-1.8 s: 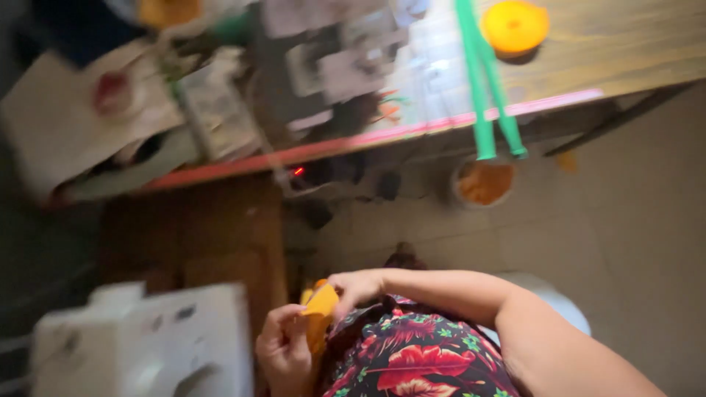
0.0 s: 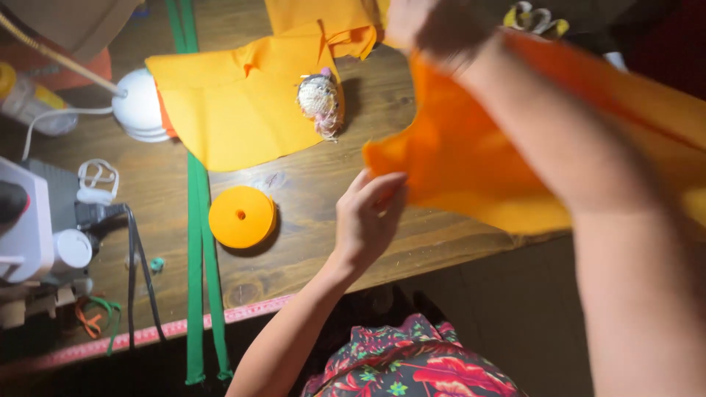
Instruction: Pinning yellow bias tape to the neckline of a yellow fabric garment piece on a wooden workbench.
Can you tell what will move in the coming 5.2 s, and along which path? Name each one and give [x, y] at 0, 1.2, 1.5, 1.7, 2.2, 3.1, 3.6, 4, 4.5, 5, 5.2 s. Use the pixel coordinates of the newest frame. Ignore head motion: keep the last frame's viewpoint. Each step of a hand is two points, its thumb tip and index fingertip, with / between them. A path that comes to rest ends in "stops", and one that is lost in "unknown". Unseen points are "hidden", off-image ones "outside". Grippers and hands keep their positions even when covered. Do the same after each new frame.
yellow fabric garment piece: [496, 160] [435, 193] [440, 201] [414, 207] [413, 213] [422, 207] [397, 201] [404, 205] [407, 175] [428, 178] [428, 176]
crocheted pincushion: [320, 101] [320, 101] [320, 101] [320, 101] [320, 101] [320, 101] [400, 75] [458, 52] stops
left hand: [399, 189]/[403, 178] [342, 272]/[306, 242] [327, 204]/[330, 185] [264, 185]/[266, 191] [306, 202]/[286, 199] [279, 200]/[281, 197] [262, 171]/[266, 172] [286, 155]/[284, 156] [260, 98]/[269, 94] [301, 127]/[294, 97] [344, 222]/[321, 190]

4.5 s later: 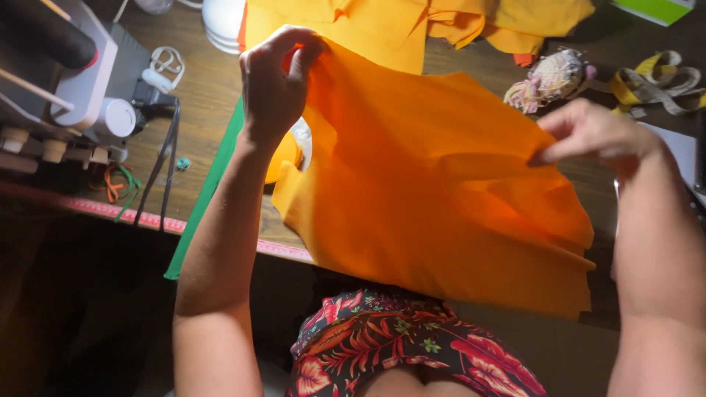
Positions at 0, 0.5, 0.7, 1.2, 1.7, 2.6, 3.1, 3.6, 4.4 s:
yellow fabric garment piece: [430, 182] [457, 196] [459, 194] [459, 208] [453, 204] [441, 122] [467, 38] [500, 120] [438, 216]
left hand: [314, 44]/[324, 44] [354, 92]/[359, 60] [357, 202]/[347, 162] [347, 204]/[321, 195] [370, 203]/[365, 198] outside outside outside [416, 91]/[419, 88]
right hand: [529, 165]/[515, 155] [549, 149]/[581, 124] [471, 209]/[492, 173] [411, 118]/[417, 85] [439, 77]/[431, 61] unknown

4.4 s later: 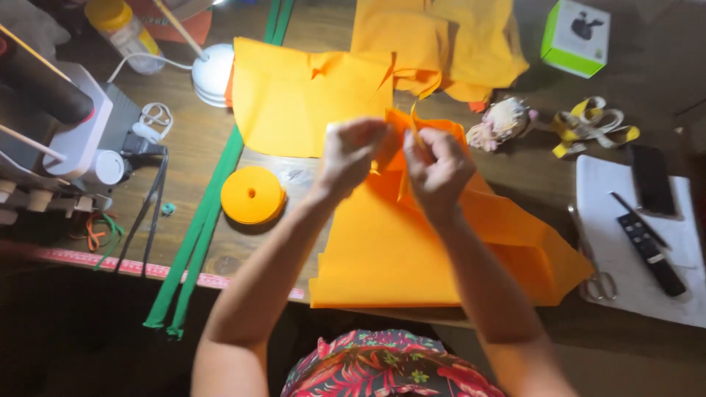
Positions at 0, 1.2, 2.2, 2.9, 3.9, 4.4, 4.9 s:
yellow fabric garment piece: [419, 237] [382, 231] [392, 240] [390, 239] [393, 241] stops
left hand: [392, 127]/[394, 125] [295, 156]/[304, 152] [388, 188]/[383, 188] [373, 189]/[371, 193] [375, 193]/[371, 194] [366, 181]/[367, 186] [365, 193]/[365, 191]
right hand: [411, 133]/[418, 133] [383, 163]/[383, 154] [382, 163]/[384, 172] [370, 172]/[371, 174] [368, 171]/[376, 181] [369, 183]/[366, 185] [374, 194]/[374, 193]

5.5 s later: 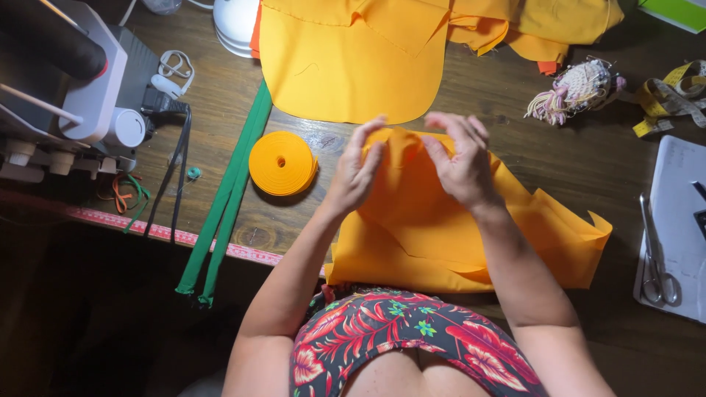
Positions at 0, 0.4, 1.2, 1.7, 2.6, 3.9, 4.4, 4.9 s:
yellow fabric garment piece: [441, 226] [456, 212] [447, 217] [486, 224] [450, 189] [472, 177] [440, 183] [384, 188]
left hand: [379, 142]/[384, 122] [360, 201]/[342, 157] [412, 231]/[399, 189] [448, 258]/[440, 199] [370, 174]/[348, 141] [300, 50]/[300, 50] outside [357, 51]/[364, 47]
right hand: [424, 137]/[428, 123] [398, 227]/[401, 218] [440, 218]/[437, 196] [682, 213]/[678, 200] [426, 248]/[465, 217] unknown

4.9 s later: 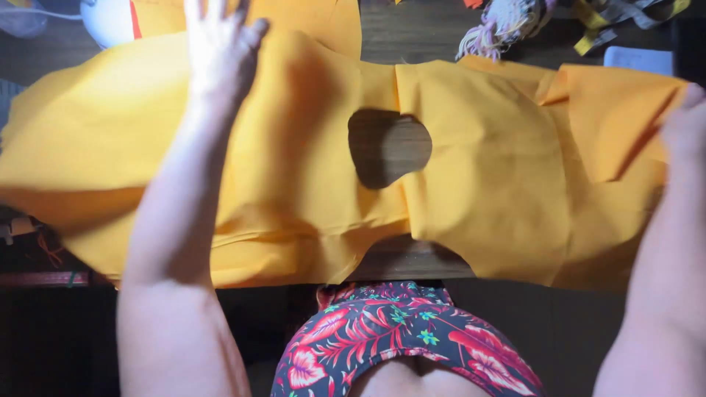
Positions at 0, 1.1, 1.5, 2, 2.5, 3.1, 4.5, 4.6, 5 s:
yellow fabric garment piece: [336, 171] [333, 176] [329, 177] [367, 216] [336, 161] [330, 168] stops
roll of yellow bias tape: hidden hidden hidden hidden [226, 285] [350, 201] [362, 214] [364, 215] [360, 220]
left hand: [255, 35]/[262, 29] [208, 286]/[217, 267] [199, 258]/[190, 265] [199, 112]/[209, 101] [162, 182]/[167, 185] [308, 217]/[295, 189] [390, 252]/[373, 181] [394, 253]/[375, 182] [378, 246]/[360, 187]
right hand: [697, 82]/[690, 91] [402, 272]/[397, 235] [366, 265]/[369, 221] [208, 241]/[199, 183] [244, 316]/[231, 271] [352, 247]/[370, 174] [391, 198]/[390, 195] [393, 198]/[394, 194] [558, 7]/[553, 23]

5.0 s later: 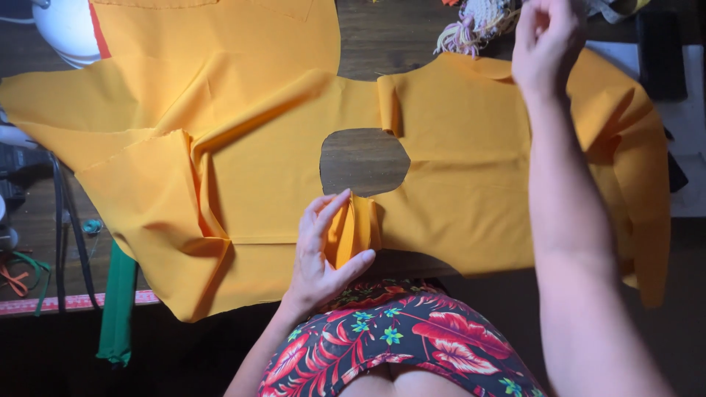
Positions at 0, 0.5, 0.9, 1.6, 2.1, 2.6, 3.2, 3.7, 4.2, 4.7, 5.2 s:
roll of yellow bias tape: [351, 229] [378, 239] [397, 239] [364, 242] [396, 242] [443, 301] [464, 267] [453, 271] stops
left hand: [371, 254]/[348, 196] [404, 272]/[385, 204] [430, 265]/[397, 203] [389, 272]/[345, 211] [388, 257]/[375, 248] [422, 312]/[433, 290] [468, 311]/[468, 305] [438, 261]/[443, 232] [423, 211]/[408, 196] [426, 211]/[407, 185] [432, 210]/[411, 185]

